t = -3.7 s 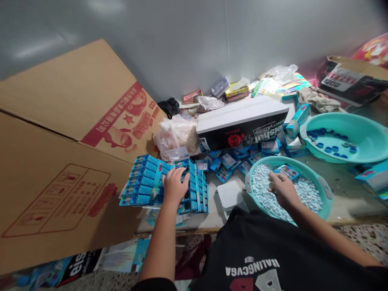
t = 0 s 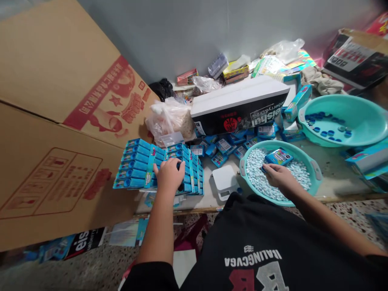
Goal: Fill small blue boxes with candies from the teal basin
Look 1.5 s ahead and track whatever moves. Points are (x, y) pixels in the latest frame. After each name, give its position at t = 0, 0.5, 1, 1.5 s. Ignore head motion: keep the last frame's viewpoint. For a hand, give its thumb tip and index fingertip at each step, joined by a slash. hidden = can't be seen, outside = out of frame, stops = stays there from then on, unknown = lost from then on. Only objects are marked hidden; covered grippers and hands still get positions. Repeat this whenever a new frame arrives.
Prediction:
small dark blue round cap: (179, 165) (202, 172) (224, 179) hidden
handful of dark blue caps: (264, 169) (278, 181) (281, 180) (268, 172)
left hand: (183, 163)/(182, 164) (244, 196)/(242, 191) (221, 187)/(225, 180) (177, 171)/(181, 167)
right hand: (261, 165)/(263, 171) (272, 174)/(277, 182) (276, 177)/(281, 185) (265, 169)/(268, 176)

